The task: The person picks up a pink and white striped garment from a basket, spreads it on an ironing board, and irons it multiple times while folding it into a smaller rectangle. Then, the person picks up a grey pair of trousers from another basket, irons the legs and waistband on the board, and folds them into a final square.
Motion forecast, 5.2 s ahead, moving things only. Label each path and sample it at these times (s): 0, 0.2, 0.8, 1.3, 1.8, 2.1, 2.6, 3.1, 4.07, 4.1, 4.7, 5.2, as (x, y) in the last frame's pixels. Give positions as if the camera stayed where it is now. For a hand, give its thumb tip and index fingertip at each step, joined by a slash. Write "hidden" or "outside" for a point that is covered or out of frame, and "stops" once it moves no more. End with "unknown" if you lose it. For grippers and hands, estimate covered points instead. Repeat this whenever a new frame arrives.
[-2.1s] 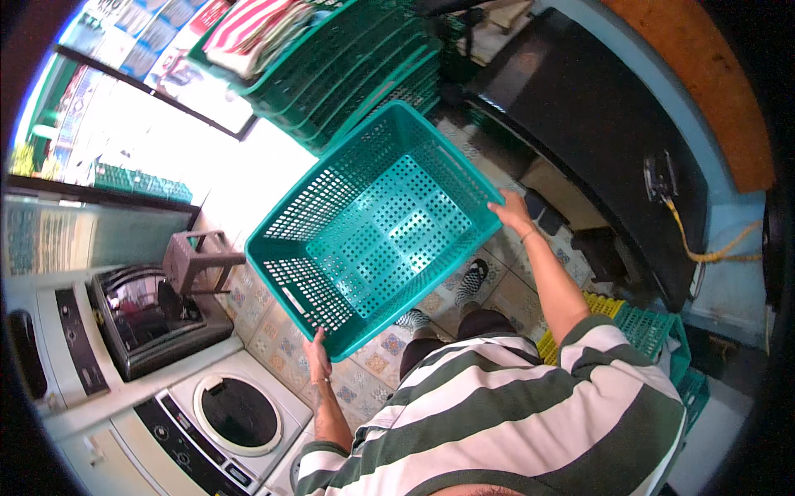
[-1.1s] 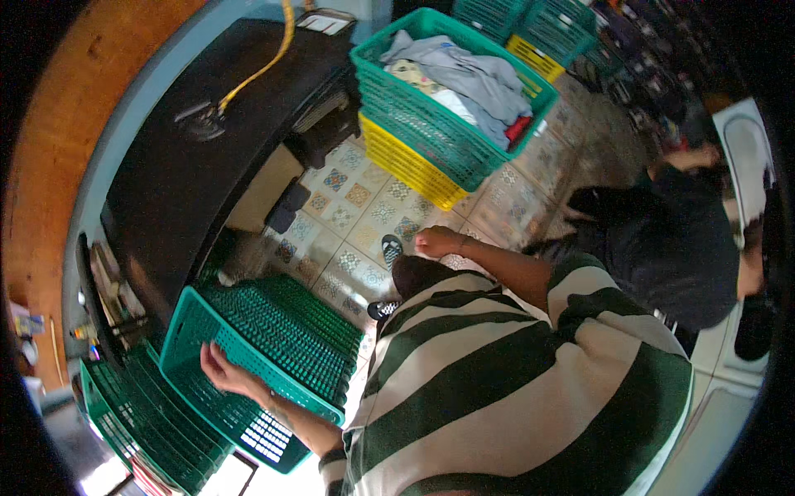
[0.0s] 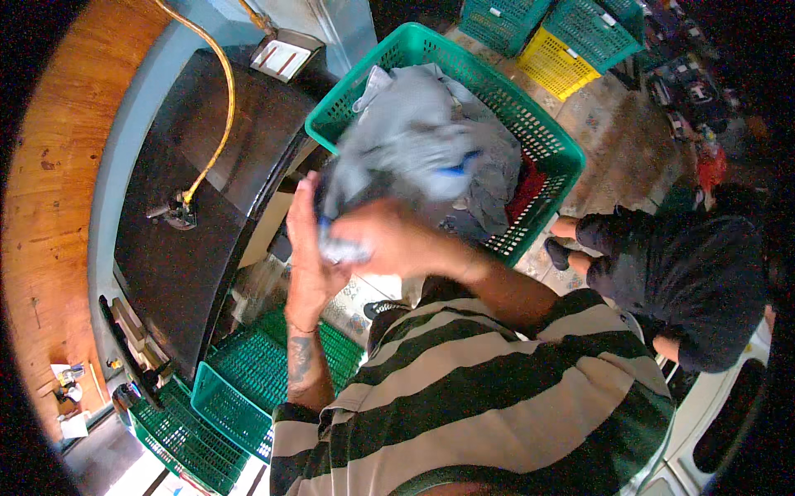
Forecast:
grey sweatpants with blue logo: (395, 155) (288, 177) (202, 341) (153, 333) (105, 280) (92, 290) (157, 306) (131, 266) (133, 271) (132, 268) (155, 256) (143, 264)
black steam iron with yellow hose: (175, 212) (175, 212) (175, 212) (175, 212) (175, 212) (175, 212) (175, 212) (160, 144) hidden hidden (156, 105) (156, 105)
left hand: (345, 246)/(308, 202) (262, 357)/(243, 337) (165, 395)/(155, 392) (126, 368)/(110, 361) (67, 326)/(65, 322) (73, 331)/(69, 330) (139, 344)/(134, 351) (149, 257)/(137, 259) (160, 300)/(147, 292) (160, 301)/(148, 293) (132, 286)/(123, 275) (121, 310)/(121, 308)
right hand: (360, 252)/(345, 215) (310, 328)/(241, 279) (186, 358)/(166, 335) (147, 331)/(122, 301) (88, 248)/(71, 229) (60, 193)/(56, 178) (106, 299)/(99, 300) (136, 143)/(152, 134) (119, 164)/(121, 160) (122, 156)/(125, 151) (173, 133)/(183, 127) (152, 127)/(156, 119)

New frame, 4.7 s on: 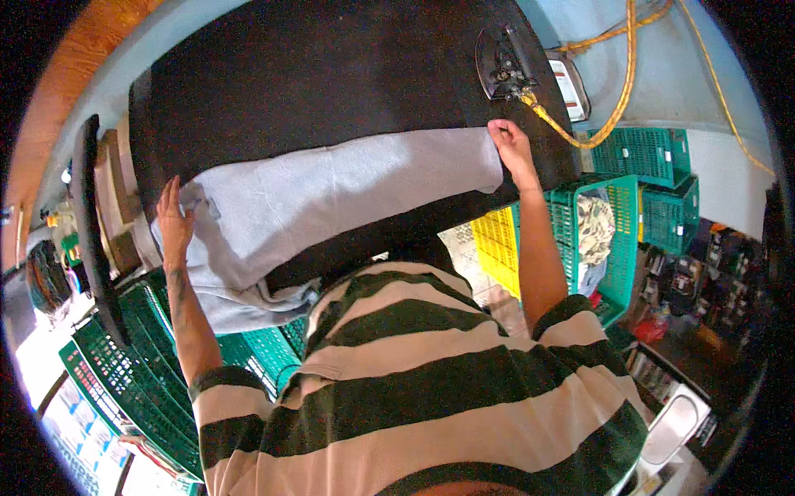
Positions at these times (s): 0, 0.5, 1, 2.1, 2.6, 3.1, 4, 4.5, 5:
grey sweatpants with blue logo: (286, 211) (264, 217) (258, 185) (258, 185) (258, 185) (258, 185) (240, 224) (247, 205) (272, 181)
black steam iron with yellow hose: (503, 64) (503, 64) (503, 64) (493, 49) (288, 168) (457, 104) (193, 186) (311, 158) (522, 90)
left hand: (188, 208)/(180, 181) (145, 241)/(142, 231) (238, 144)/(225, 124) (400, 121)/(385, 95) (207, 153)/(199, 147) (204, 153)/(195, 156) (165, 222)/(168, 234) (162, 223)/(166, 235) (168, 215)/(154, 196)
right hand: (488, 126)/(492, 129) (538, 149)/(538, 136) (491, 96)/(495, 93) (485, 19)/(494, 35) (265, 171)/(292, 155) (446, 73)/(470, 89) (182, 197)/(198, 171) (298, 149)/(327, 136) (521, 60)/(541, 64)

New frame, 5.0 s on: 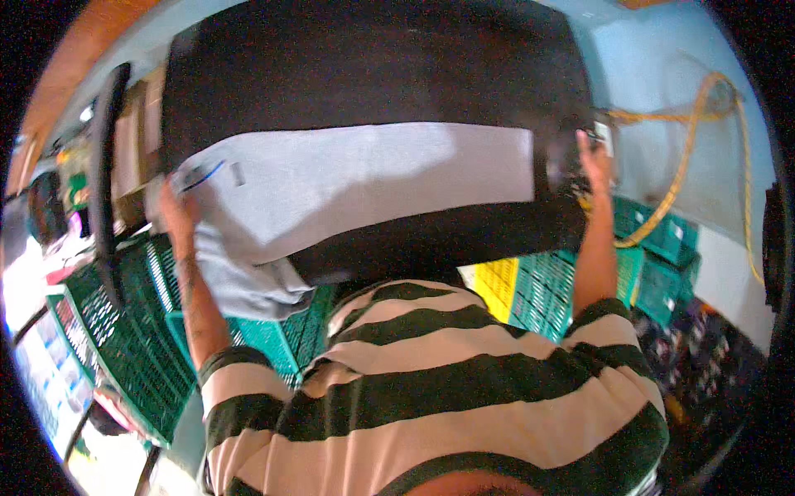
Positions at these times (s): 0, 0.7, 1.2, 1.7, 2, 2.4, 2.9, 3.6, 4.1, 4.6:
grey sweatpants with blue logo: (304, 186) (226, 130) (245, 160) (263, 172) (296, 154) (276, 201) (280, 197) (289, 202) (324, 230) (292, 202)
left hand: (188, 194)/(176, 171) (167, 86)/(150, 77) (167, 186)/(153, 183) (189, 205)/(169, 203) (191, 229)/(175, 229) (154, 249)/(154, 250) (178, 243)/(187, 236) (199, 273)/(195, 283) (292, 223)/(291, 197) (379, 195)/(373, 170)
right hand: (577, 132)/(593, 139) (452, 37)/(456, 24) (351, 287)/(356, 273) (498, 173)/(506, 161) (521, 194)/(522, 192) (569, 170)/(569, 168) (527, 147)/(526, 134) (543, 197)/(541, 198) (527, 194)/(528, 180) (505, 171)/(515, 149)

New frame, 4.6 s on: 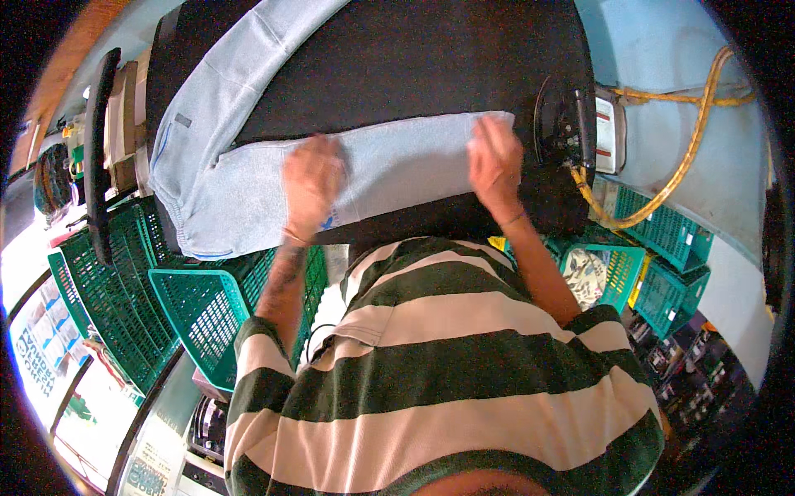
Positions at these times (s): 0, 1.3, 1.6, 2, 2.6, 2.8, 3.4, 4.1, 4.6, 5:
black steam iron with yellow hose: (563, 124) (273, 213) (243, 220) (349, 187) (461, 158) (491, 158) (432, 183) (374, 182) (559, 107) (549, 87)
left hand: (331, 161)/(323, 135) (213, 205)/(205, 187) (206, 203)/(203, 187) (248, 177)/(240, 156) (234, 195)/(218, 181) (223, 196)/(206, 182) (283, 162)/(283, 137) (251, 189)/(229, 174) (220, 249)/(207, 224) (217, 259)/(210, 233)
right hand: (473, 140)/(486, 115) (262, 216)/(285, 193) (235, 229)/(259, 209) (338, 163)/(372, 161) (462, 134)/(487, 141) (487, 123)/(508, 141) (428, 150)/(462, 156) (357, 178)/(386, 170) (562, 83)/(584, 82) (510, 177)/(506, 162)

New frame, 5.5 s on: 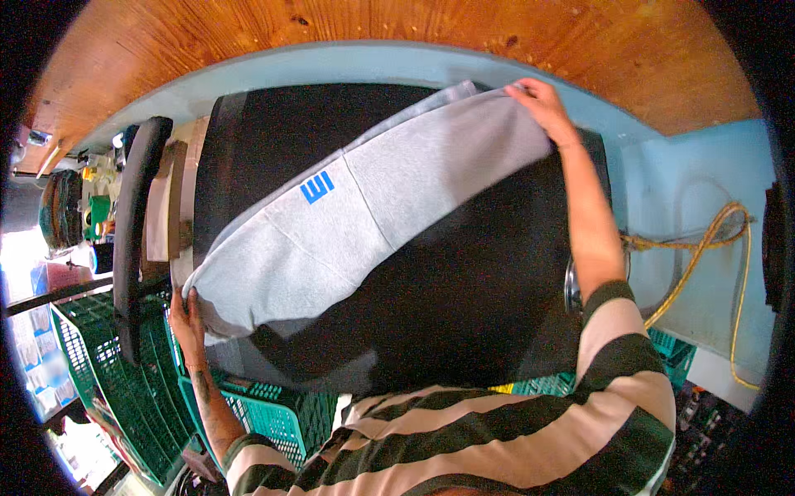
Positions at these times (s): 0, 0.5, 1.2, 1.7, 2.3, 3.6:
grey sweatpants with blue logo: (348, 211) (333, 233) (377, 333) (368, 310) (389, 332) (442, 351)
left hand: (192, 293)/(188, 288) (218, 309)/(214, 291) (209, 308)/(205, 287) (225, 335)/(239, 335) (266, 359)/(246, 338) (375, 354)/(387, 334)
right hand: (510, 92)/(514, 95) (478, 95)/(488, 88) (575, 307)/(582, 294) (357, 389)/(342, 386) (299, 344)/(302, 318) (515, 380)/(517, 352)

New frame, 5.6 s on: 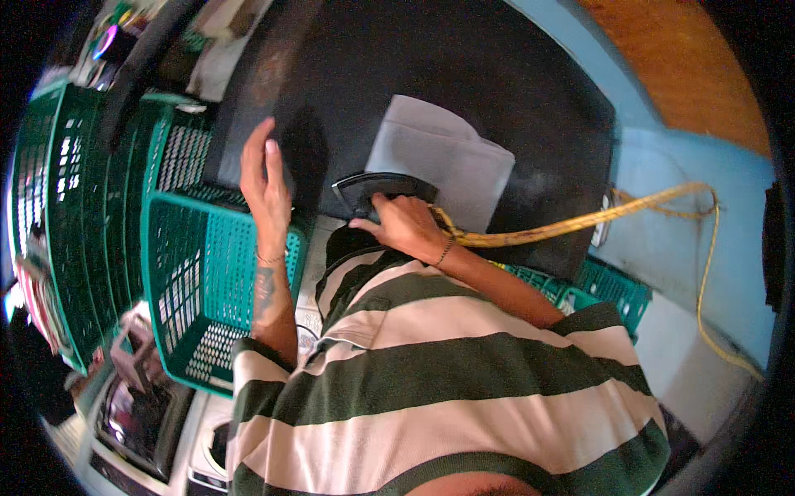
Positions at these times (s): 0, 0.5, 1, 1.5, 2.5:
grey sweatpants with blue logo: (441, 161) (441, 161) (425, 188) (278, 313) hidden
black steam iron with yellow hose: (383, 195) (526, 191) (544, 195) stops
left hand: (274, 143)/(272, 122) (420, 139)/(425, 104) (406, 202)/(380, 179) (285, 364)/(271, 334) (500, 307)/(500, 301)
right hand: (357, 219)/(387, 208) (536, 161)/(536, 186) (456, 244)/(456, 238) (354, 336)/(340, 284) (536, 340)/(540, 337)

